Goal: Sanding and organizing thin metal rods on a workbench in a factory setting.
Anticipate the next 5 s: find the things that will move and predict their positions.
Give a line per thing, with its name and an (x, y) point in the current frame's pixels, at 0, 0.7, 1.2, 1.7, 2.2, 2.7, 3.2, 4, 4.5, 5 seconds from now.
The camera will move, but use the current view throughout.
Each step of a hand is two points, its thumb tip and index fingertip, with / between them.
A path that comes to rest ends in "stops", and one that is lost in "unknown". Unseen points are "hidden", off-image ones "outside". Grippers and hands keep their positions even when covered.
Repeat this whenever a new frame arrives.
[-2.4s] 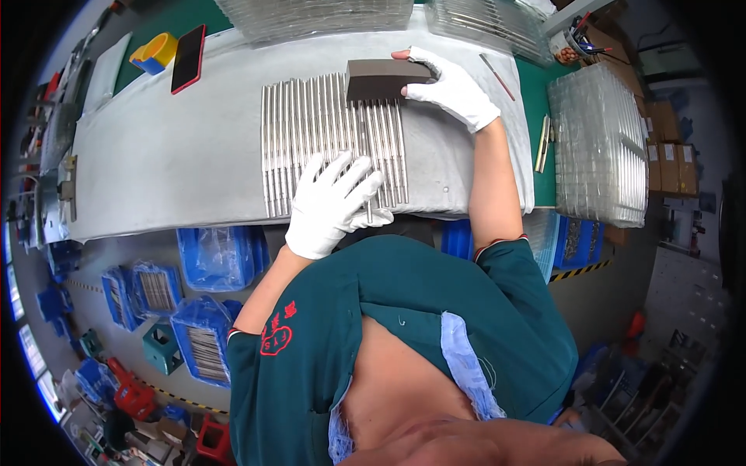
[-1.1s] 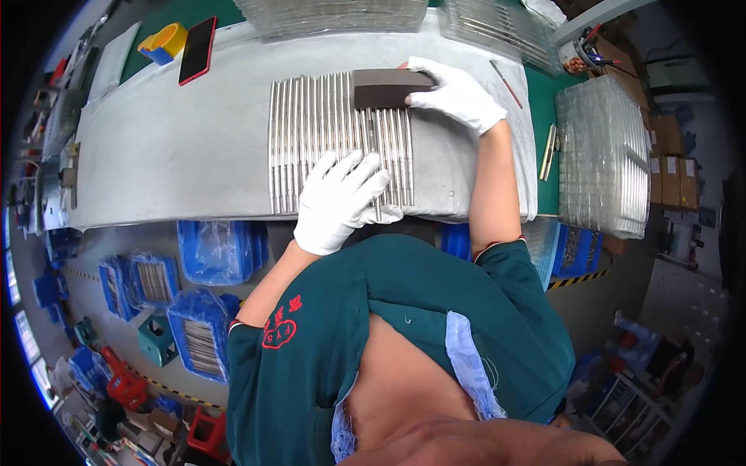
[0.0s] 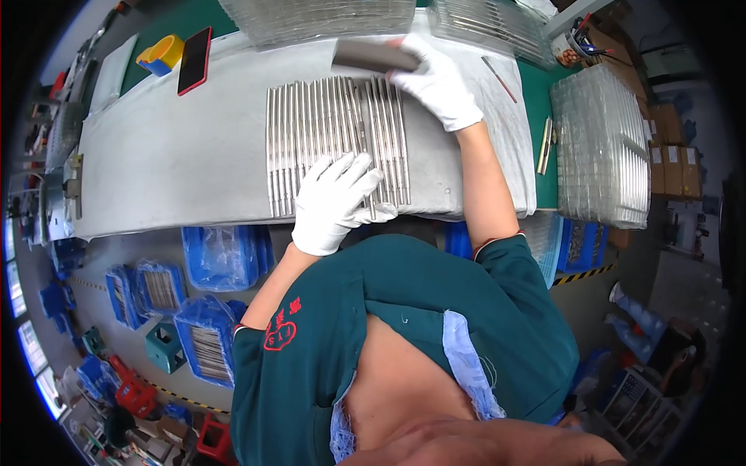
dark gray sanding block: (373, 57) (517, 31) (503, 32) (504, 31) (484, 29) (398, 26) (320, 68) (385, 95) (363, 99) (368, 98)
left hand: (391, 212)/(375, 173) (375, 216)/(376, 168) (394, 219)/(387, 161) (396, 207)/(386, 145) (409, 212)/(405, 149) (390, 214)/(373, 154) (382, 217)/(381, 166) (378, 198)/(385, 178) (380, 198)/(382, 177) (392, 208)/(379, 174)
right hand: (398, 75)/(402, 46) (506, 40)/(516, 35) (501, 39)/(504, 34) (500, 40)/(501, 35) (481, 33)/(482, 26) (421, 31)/(405, 23) (337, 55)/(339, 56) (400, 102)/(377, 73) stops

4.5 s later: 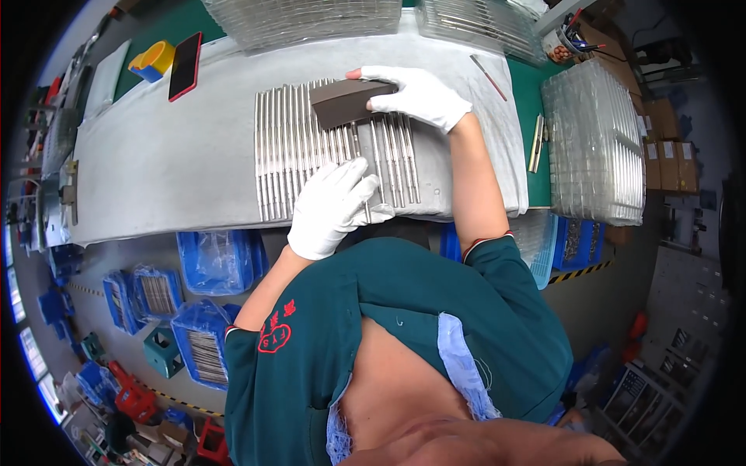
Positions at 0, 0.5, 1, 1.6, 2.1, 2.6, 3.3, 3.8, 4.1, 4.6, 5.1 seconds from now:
dark gray sanding block: (350, 103) (353, 102) (361, 98) (494, 18) stops
left hand: (368, 201)/(369, 180) (380, 211)/(366, 177) (380, 212)/(364, 176) (378, 224)/(368, 175) (380, 217)/(373, 169) (427, 215)/(430, 152) (402, 218)/(398, 158) (362, 199)/(342, 141) (388, 202)/(376, 142) (368, 204)/(349, 145) (357, 195)/(341, 135)
right hand: (379, 104)/(359, 75) (381, 103)/(361, 75) (383, 102)/(362, 73) (492, 27)/(507, 21) (495, 30)/(511, 25) (488, 28)/(502, 22) stops

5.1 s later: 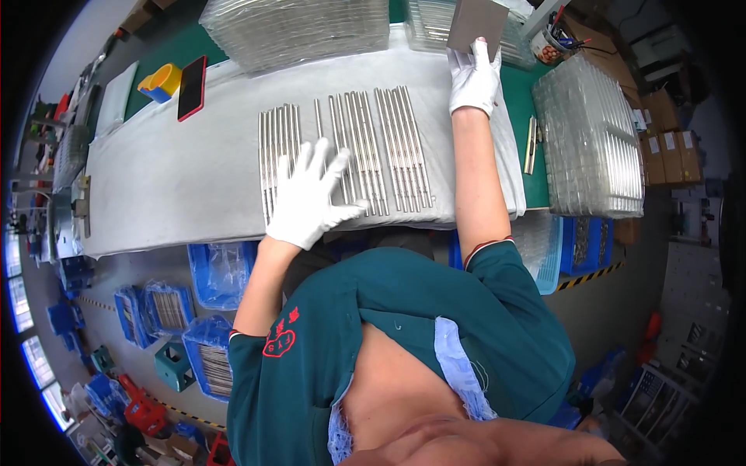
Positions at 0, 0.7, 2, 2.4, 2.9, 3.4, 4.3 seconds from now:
batch of thin metal rods: (346, 155) (358, 156) (351, 156) (350, 157) (353, 156) (342, 157) (326, 155)
left hand: (359, 206)/(341, 150) (310, 184)/(278, 144) (352, 201)/(339, 154) (358, 203)/(341, 154) (356, 200)/(339, 151) (420, 210)/(428, 158) (367, 209)/(353, 157)

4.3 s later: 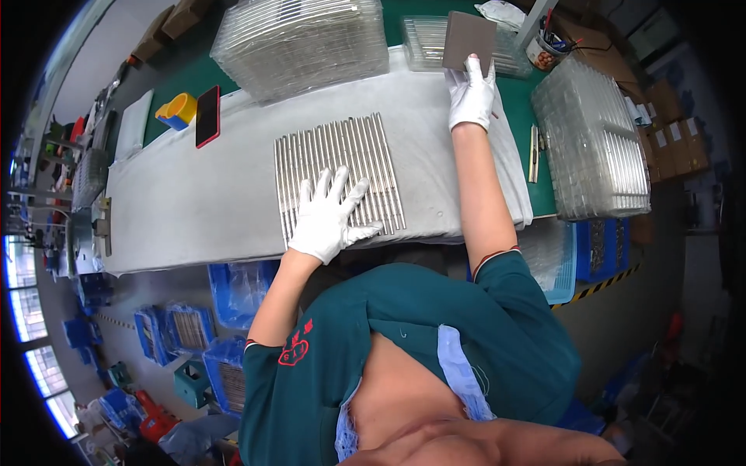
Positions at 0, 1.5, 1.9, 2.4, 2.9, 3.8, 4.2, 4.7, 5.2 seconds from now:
dark gray sanding block: (469, 43) (466, 46) (434, 45) (348, 106) (354, 104) (426, 132) (416, 164) (418, 159) (446, 131)
batch of thin metal rods: (337, 178) (364, 175) stops
left hand: (378, 228)/(363, 179) (330, 211)/(303, 178) (393, 235)/(380, 189) (412, 238)/(414, 201) (410, 239)/(415, 201) (415, 247)/(413, 216) (425, 254)/(418, 226) stops
right hand: (467, 54)/(484, 50) (466, 53)/(480, 46) (435, 53)/(444, 39) (359, 110)/(354, 86) (365, 107)/(361, 85) (443, 145)/(435, 112) (434, 174)/(419, 144) (432, 169)/(420, 141) (464, 146)/(461, 112)

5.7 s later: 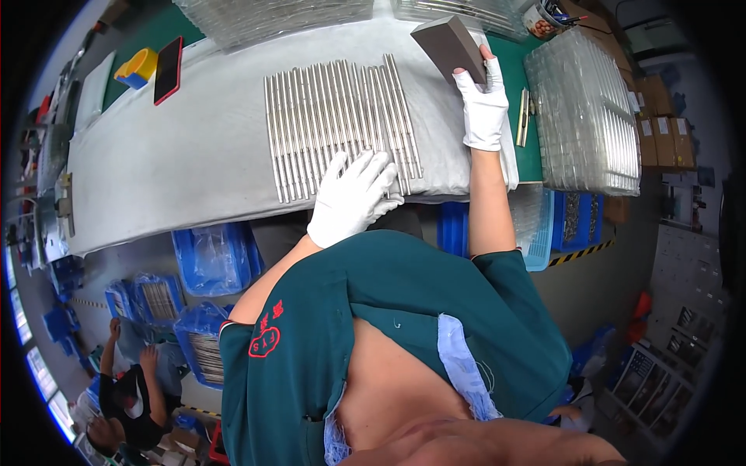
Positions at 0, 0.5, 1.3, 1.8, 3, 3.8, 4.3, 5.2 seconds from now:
dark gray sanding block: (450, 49) (413, 78) (420, 97) (504, 47) (488, 46) (480, 46) (468, 47) (304, 47)
left hand: (389, 200)/(392, 165) (387, 200)/(389, 169) (393, 191)/(385, 169) (397, 200)/(385, 161) (367, 190)/(350, 140) (369, 180)/(356, 141) unknown
right hand: (450, 70)/(476, 47) (429, 93)/(432, 60) (436, 99)/(435, 66) (498, 62)/(532, 55) (484, 62)/(519, 51) (477, 61)/(509, 46) (468, 62)/(498, 45) (315, 47)/(312, 29)

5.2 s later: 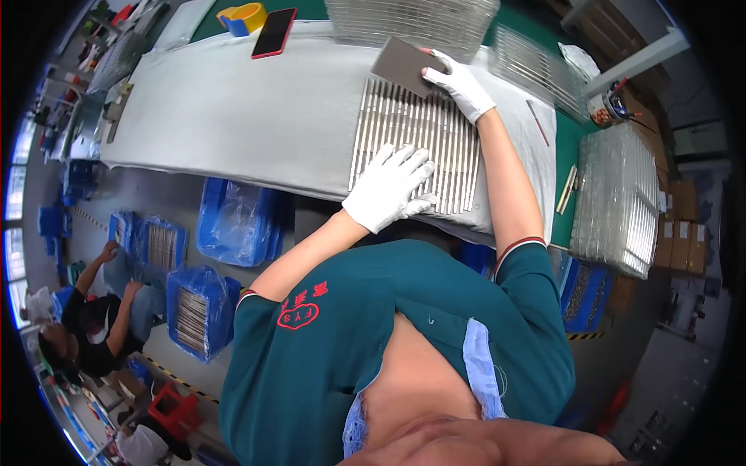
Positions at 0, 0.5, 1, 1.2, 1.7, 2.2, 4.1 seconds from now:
dark gray sanding block: (408, 66) (402, 101) (454, 63) (481, 100) (453, 161) (450, 155) (546, 129)
left hand: (431, 201)/(430, 163) (432, 218)/(429, 181) (414, 222)/(429, 185) (409, 217)/(431, 189) (424, 224)/(433, 198) (437, 221)/(434, 199) (453, 226)/(472, 191)
right hand: (419, 70)/(418, 53) (414, 103)/(407, 79) (467, 81)/(477, 55) (490, 116)/(506, 92) (465, 172)/(460, 142) (470, 173)/(467, 141) (542, 140)/(568, 135)

